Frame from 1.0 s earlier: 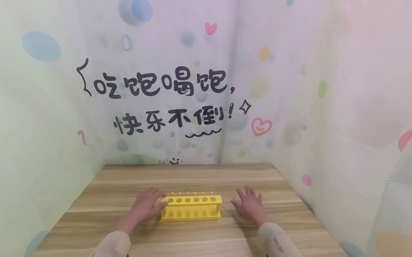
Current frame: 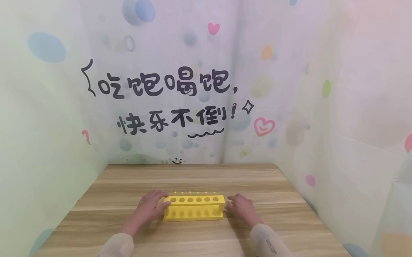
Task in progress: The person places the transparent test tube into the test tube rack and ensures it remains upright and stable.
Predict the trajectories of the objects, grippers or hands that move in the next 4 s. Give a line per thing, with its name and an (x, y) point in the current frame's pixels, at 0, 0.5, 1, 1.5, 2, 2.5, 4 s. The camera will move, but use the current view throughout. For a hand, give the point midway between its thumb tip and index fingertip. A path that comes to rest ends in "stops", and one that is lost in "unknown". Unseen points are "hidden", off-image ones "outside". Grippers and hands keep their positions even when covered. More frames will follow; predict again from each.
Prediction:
transparent test tube: (235, 214) (233, 211) (233, 204) (230, 187) (228, 178) (227, 171) (217, 186)
right hand: (226, 202) (225, 205) (231, 201) (229, 187) (226, 178) (224, 170) (215, 188)

